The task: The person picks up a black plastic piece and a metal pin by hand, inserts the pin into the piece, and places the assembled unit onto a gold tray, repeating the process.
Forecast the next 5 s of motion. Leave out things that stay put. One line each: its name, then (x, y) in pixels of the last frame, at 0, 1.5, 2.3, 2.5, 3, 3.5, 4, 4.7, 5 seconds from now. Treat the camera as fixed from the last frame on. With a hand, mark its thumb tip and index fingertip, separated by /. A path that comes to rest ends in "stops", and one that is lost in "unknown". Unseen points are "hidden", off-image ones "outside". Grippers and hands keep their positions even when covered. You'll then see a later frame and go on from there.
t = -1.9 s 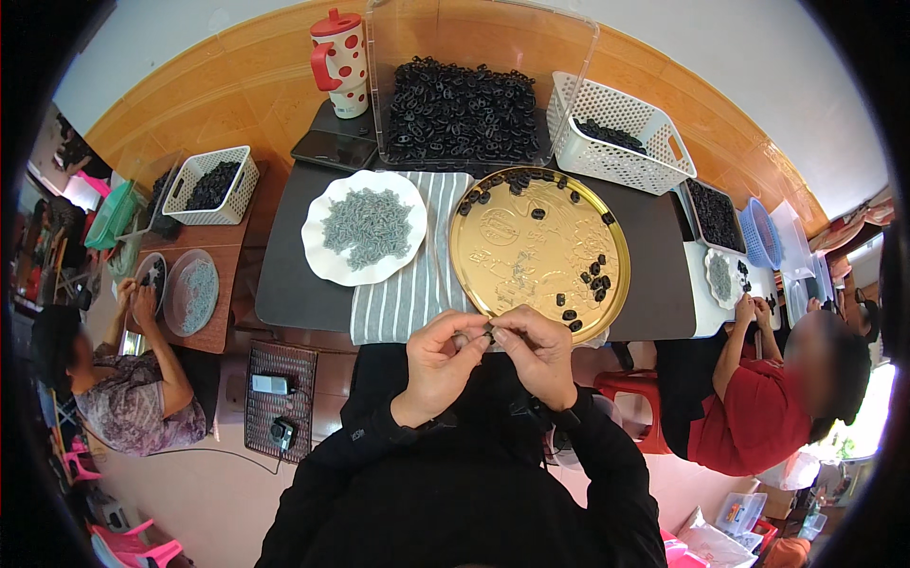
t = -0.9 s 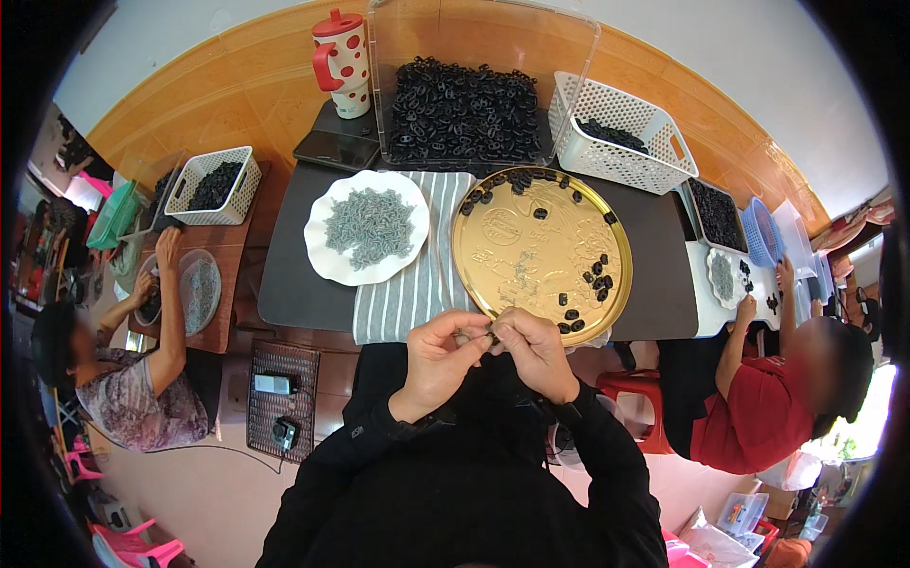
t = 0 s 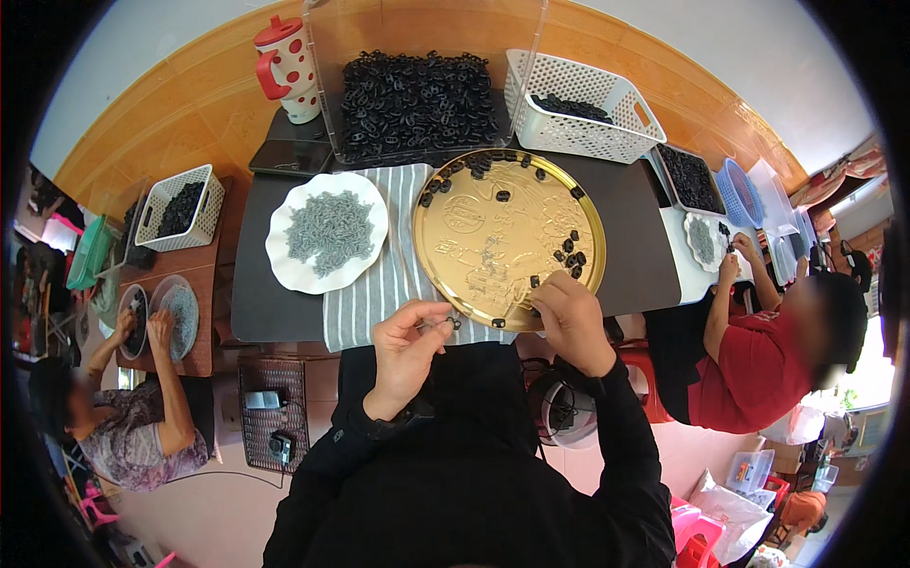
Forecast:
black plastic buckle frame: (454, 322) (464, 337) (465, 330) (465, 329) (464, 330) (466, 327) (466, 327) stops
black oval plastic cap: hidden (490, 312) (468, 318) (467, 318) (463, 324) (465, 324) (466, 324) (468, 332) (469, 333)
left hand: (449, 326)/(451, 305) (459, 339)/(463, 317) (460, 339)/(463, 309) (460, 339)/(462, 309) (459, 336)/(462, 310) (460, 333)/(464, 313) (459, 335)/(462, 313) (460, 341)/(465, 319) (463, 343)/(468, 322)
right hand: (545, 300)/(544, 295) (501, 310)/(494, 299) (478, 313)/(477, 311) (479, 314)/(477, 311) (475, 323)/(471, 318) (475, 330)/(472, 319) (468, 339)/(470, 318) (470, 345)/(475, 323) (472, 344)/(478, 322)

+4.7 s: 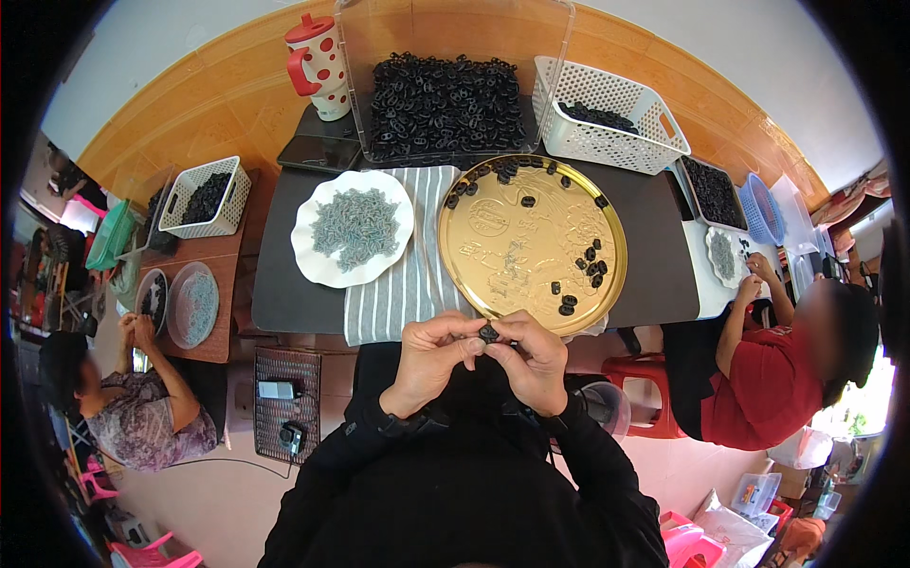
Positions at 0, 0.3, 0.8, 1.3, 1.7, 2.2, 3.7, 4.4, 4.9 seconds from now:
black plastic buckle frame: hidden hidden hidden hidden hidden (569, 259) (533, 310) (505, 307) (499, 308)
left hand: (479, 342)/(486, 321) (482, 344)/(488, 323) (484, 345)/(491, 328) (468, 333)/(472, 305) (447, 323)/(451, 306) (455, 326)/(460, 310) (489, 302)/(490, 297) (487, 311)/(487, 311) (486, 316)/(489, 309)
right hand: (488, 346)/(495, 325) (491, 346)/(498, 324) (494, 347)/(501, 335) (639, 128)/(639, 116) (600, 271)/(604, 258) (571, 269)/(572, 261) (538, 316)/(538, 309) (513, 310)/(512, 306) (508, 312)/(508, 310)

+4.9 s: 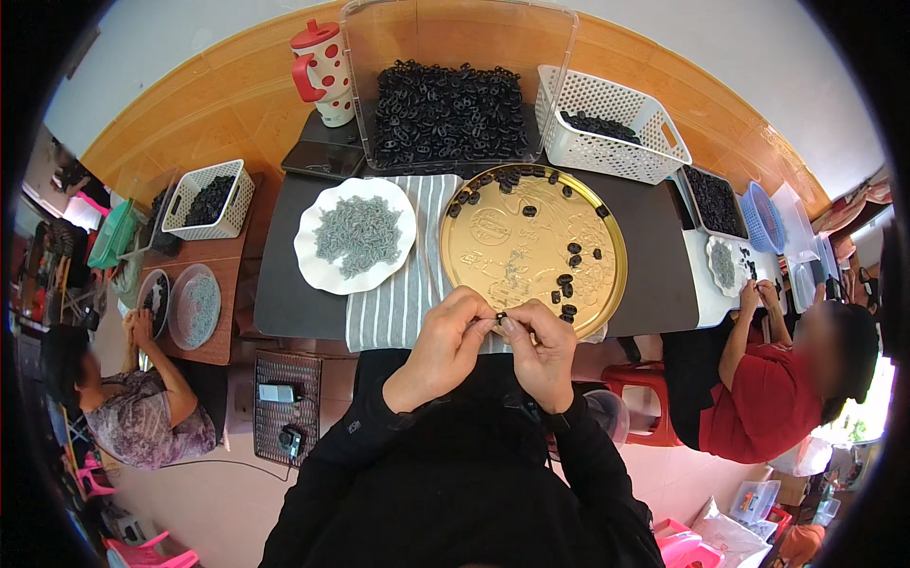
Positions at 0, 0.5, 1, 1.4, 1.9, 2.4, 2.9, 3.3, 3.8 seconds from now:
black plastic buckle frame: (500, 317) (492, 311) (478, 316) (477, 317) (489, 332) (503, 341) (496, 333) stops
black oval plastic cap: (569, 310) (569, 310) (569, 310) (568, 306) (549, 303) (501, 325) stops
left hand: (487, 324)/(490, 318) (490, 322)/(494, 312) (473, 315)/(475, 311) (474, 318)/(474, 309) (487, 338)/(490, 300) (496, 347)/(507, 310) (495, 339)/(500, 316) (489, 338)/(493, 321) (491, 345)/(497, 323)
right hand: (509, 321)/(509, 319) (499, 327)/(500, 316) (583, 303)/(582, 300) (570, 301)/(572, 304) (550, 309)/(549, 304) (513, 324)/(506, 317) (508, 334)/(503, 326) (502, 349)/(498, 325) (501, 348)/(501, 321)

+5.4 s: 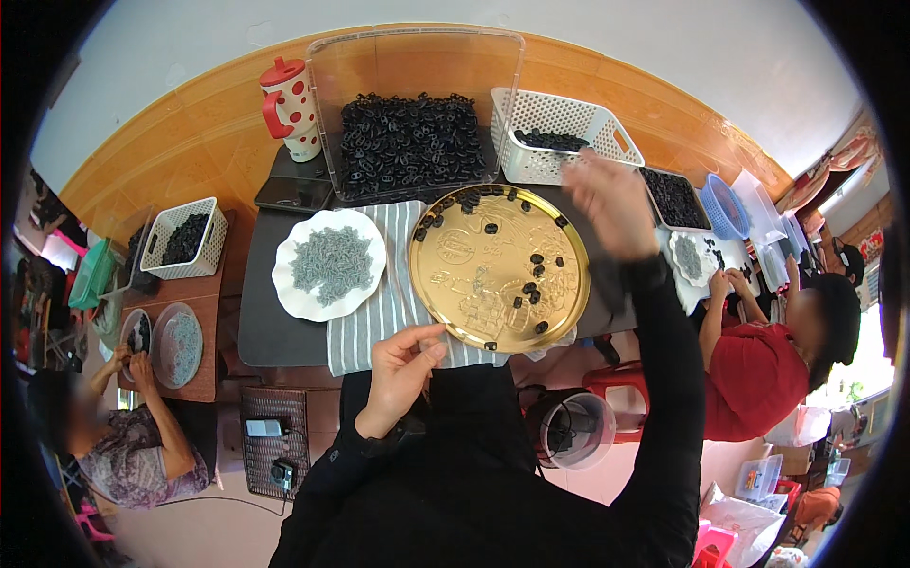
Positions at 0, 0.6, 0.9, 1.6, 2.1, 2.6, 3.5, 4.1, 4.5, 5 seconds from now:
black plastic buckle frame: hidden hidden hidden hidden hidden (417, 266) (464, 344) (446, 338) (449, 346) (446, 347)
left hand: (442, 351)/(444, 328) (432, 347)/(436, 334) (419, 343)/(422, 329) (424, 346)/(430, 334) (425, 346)/(429, 334) (425, 346)/(429, 337) (455, 346)/(457, 337) (438, 340)/(441, 333) stops
right hand: (574, 180)/(570, 175) (522, 218)/(524, 210) (471, 197)/(487, 192) (477, 263)/(470, 256) (451, 259)/(445, 258) (425, 265)/(420, 261) (476, 343)/(468, 340) (492, 308)/(489, 304) (474, 325)/(474, 315) (488, 314)/(487, 307)

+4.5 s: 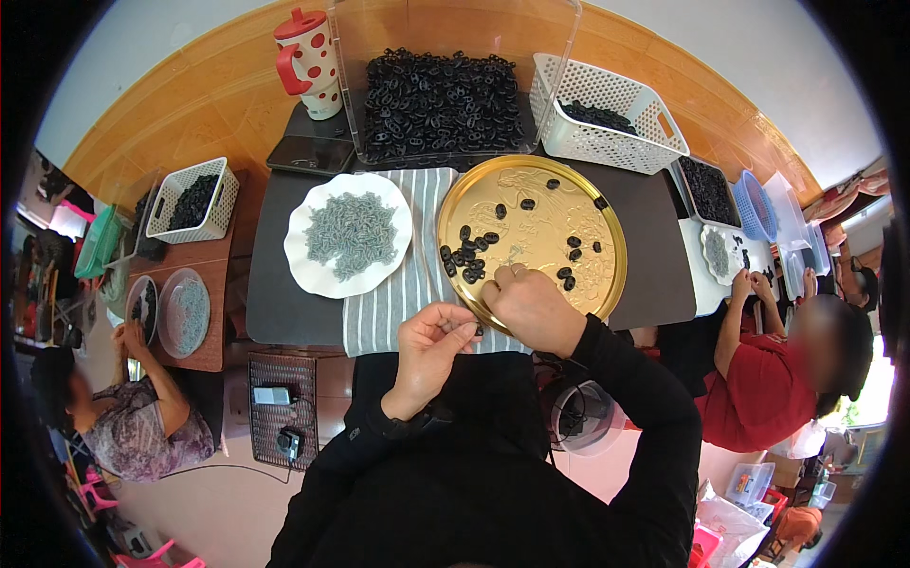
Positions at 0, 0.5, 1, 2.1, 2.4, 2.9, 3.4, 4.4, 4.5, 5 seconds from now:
black oval plastic cap: (569, 283) (569, 283) (569, 283) (569, 283) (569, 283) (569, 283) (569, 284) (569, 285) (557, 291) (496, 318)
right hand: (505, 308)/(506, 296) (522, 298)/(521, 290) (520, 307)/(514, 294) (499, 325)/(494, 321) (496, 327)/(492, 324) (493, 330)/(494, 333) (564, 294)/(565, 288) (568, 290)/(566, 282) (563, 295)/(556, 287) (509, 316)/(500, 301)

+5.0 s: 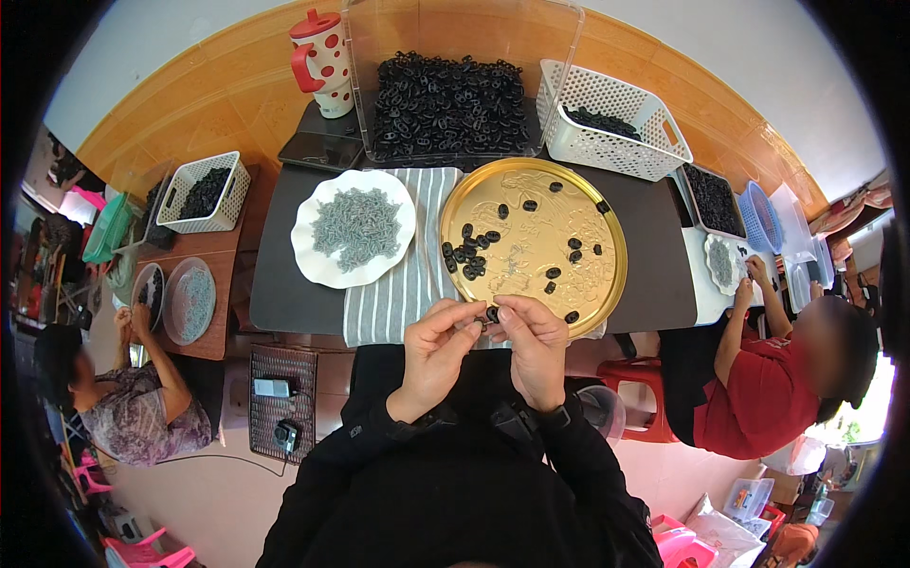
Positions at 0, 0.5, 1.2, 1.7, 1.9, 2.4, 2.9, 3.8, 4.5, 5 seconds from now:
black oval plastic cap: (493, 314) (482, 311) (483, 315) (487, 319) (488, 317) (483, 317) (486, 318) (484, 327) (491, 335) hidden
left hand: (477, 329)/(486, 304) (473, 323)/(480, 301) (473, 328)/(477, 302) (477, 330)/(482, 308) (476, 327)/(480, 306) (475, 327)/(480, 306) (482, 335)/(486, 303) (484, 339)/(487, 315) (483, 343)/(485, 312) (466, 340)/(470, 315)
right hand: (506, 312)/(498, 297) (495, 314)/(493, 300) (489, 327)/(491, 303) (500, 321)/(499, 312) (501, 319)/(500, 310) (496, 320)/(495, 310) (497, 325)/(494, 311) (496, 333)/(492, 322) (499, 340)/(497, 327) (625, 175)/(617, 162)

